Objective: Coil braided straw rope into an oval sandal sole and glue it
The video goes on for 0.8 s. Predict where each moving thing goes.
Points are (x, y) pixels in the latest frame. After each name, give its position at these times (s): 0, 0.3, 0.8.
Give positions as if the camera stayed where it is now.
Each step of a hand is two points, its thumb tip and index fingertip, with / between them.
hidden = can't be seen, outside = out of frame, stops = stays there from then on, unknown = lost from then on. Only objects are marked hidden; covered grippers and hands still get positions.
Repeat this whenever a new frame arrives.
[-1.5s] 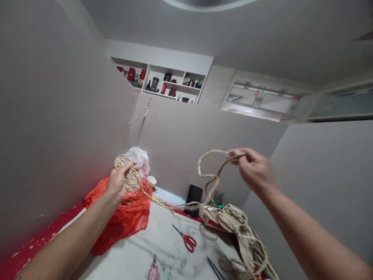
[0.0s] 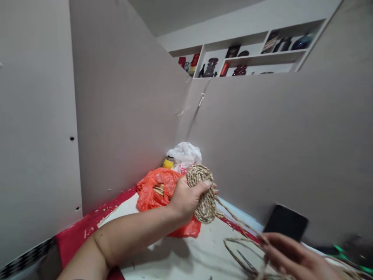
oval coiled straw sandal sole: (202, 193) (209, 219) (221, 237)
loose braided straw rope: (251, 237) (240, 256) (284, 264)
left hand: (214, 182)/(210, 181) (223, 213)/(217, 209) (235, 230)/(230, 228)
right hand: (265, 241)/(265, 238) (256, 252)/(250, 241) (239, 254)/(235, 236)

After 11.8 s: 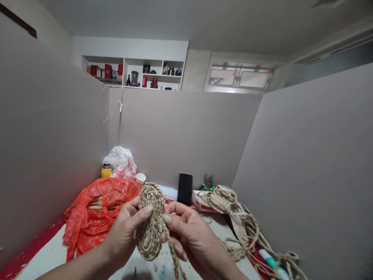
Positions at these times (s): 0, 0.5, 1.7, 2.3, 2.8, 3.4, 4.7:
oval coiled straw sandal sole: (150, 221) (150, 220) (153, 228) stops
loose braided straw rope: (175, 261) (171, 263) (176, 266) (172, 270) (172, 273) (167, 275) (167, 272)
left hand: (155, 207)/(158, 209) (154, 206)/(157, 208) (163, 228)/(163, 215) (158, 225)/(161, 215) (158, 228)/(161, 213) (160, 227)/(158, 218) (158, 227)/(160, 217)
right hand: (163, 212)/(168, 219) (160, 212)/(168, 230) (164, 218)/(166, 228) (163, 230)/(166, 239) (163, 228)/(166, 240) (161, 225)/(165, 238) (164, 226)/(165, 235)

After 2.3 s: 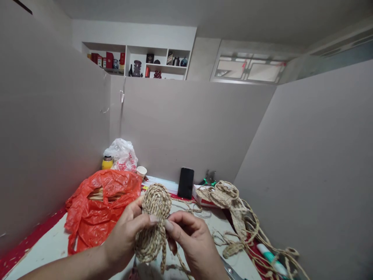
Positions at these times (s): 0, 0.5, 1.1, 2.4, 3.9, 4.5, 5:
oval coiled straw sandal sole: (153, 222) (154, 223) (154, 224) (154, 223) (156, 223) (147, 209) (164, 203)
loose braided straw rope: (173, 263) (172, 266) (168, 268) (168, 264) (169, 267) (175, 254) (175, 254)
left hand: (160, 219)/(162, 208) (159, 221)/(162, 206) (161, 221)/(159, 211) (159, 221)/(161, 210) (164, 222)/(162, 202) (154, 205)/(153, 197) (155, 204)/(156, 188)
right hand: (165, 223)/(167, 232) (165, 222)/(167, 234) (163, 219)/(166, 232) (165, 219)/(166, 228) (165, 223)/(165, 231) (170, 211)/(169, 219) (165, 213)/(163, 219)

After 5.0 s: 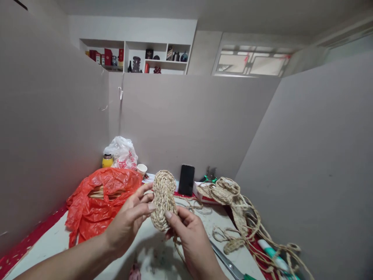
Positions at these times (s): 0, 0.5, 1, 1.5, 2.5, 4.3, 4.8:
oval coiled straw sandal sole: (164, 201) (171, 195) (159, 209) (152, 226) (146, 211) (153, 207) (191, 179)
loose braided straw rope: (178, 249) (178, 249) (178, 249) (178, 249) (182, 212) (173, 211) (173, 211)
left hand: (155, 202)/(155, 185) (140, 183)/(140, 194) (154, 215)/(171, 210) (144, 227)/(174, 218) (138, 221)/(161, 199) (149, 212)/(162, 202) (147, 190)/(151, 179)
right hand: (165, 211)/(163, 217) (173, 209)/(169, 213) (164, 222)/(157, 221) (159, 242)/(148, 238) (172, 230)/(168, 220) (154, 228)/(150, 229) (183, 197)/(185, 197)

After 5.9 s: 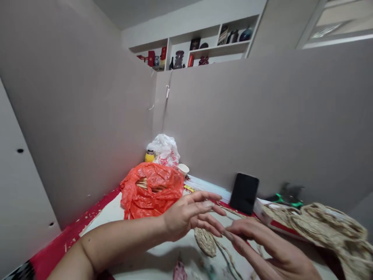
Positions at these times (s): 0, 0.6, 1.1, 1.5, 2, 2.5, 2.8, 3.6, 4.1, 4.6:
oval coiled straw sandal sole: (205, 240) (205, 240) (205, 240) (197, 226) (215, 207) (206, 219) (217, 242) (212, 232) (205, 220) (233, 213)
loose braided straw rope: (230, 261) (230, 261) (230, 261) (230, 261) (230, 261) (230, 261) (230, 261) (230, 261) (230, 267) (253, 271)
left hand: (211, 204)/(219, 199) (193, 179)/(203, 182) (192, 196)/(192, 174) (194, 192)/(194, 181) (199, 189)/(195, 187) (209, 197)/(214, 198) (226, 222)/(231, 222) (217, 208)/(222, 208) (214, 204)/(215, 205) (230, 223)/(235, 215)
right hand: (227, 234)/(227, 239) outside unknown

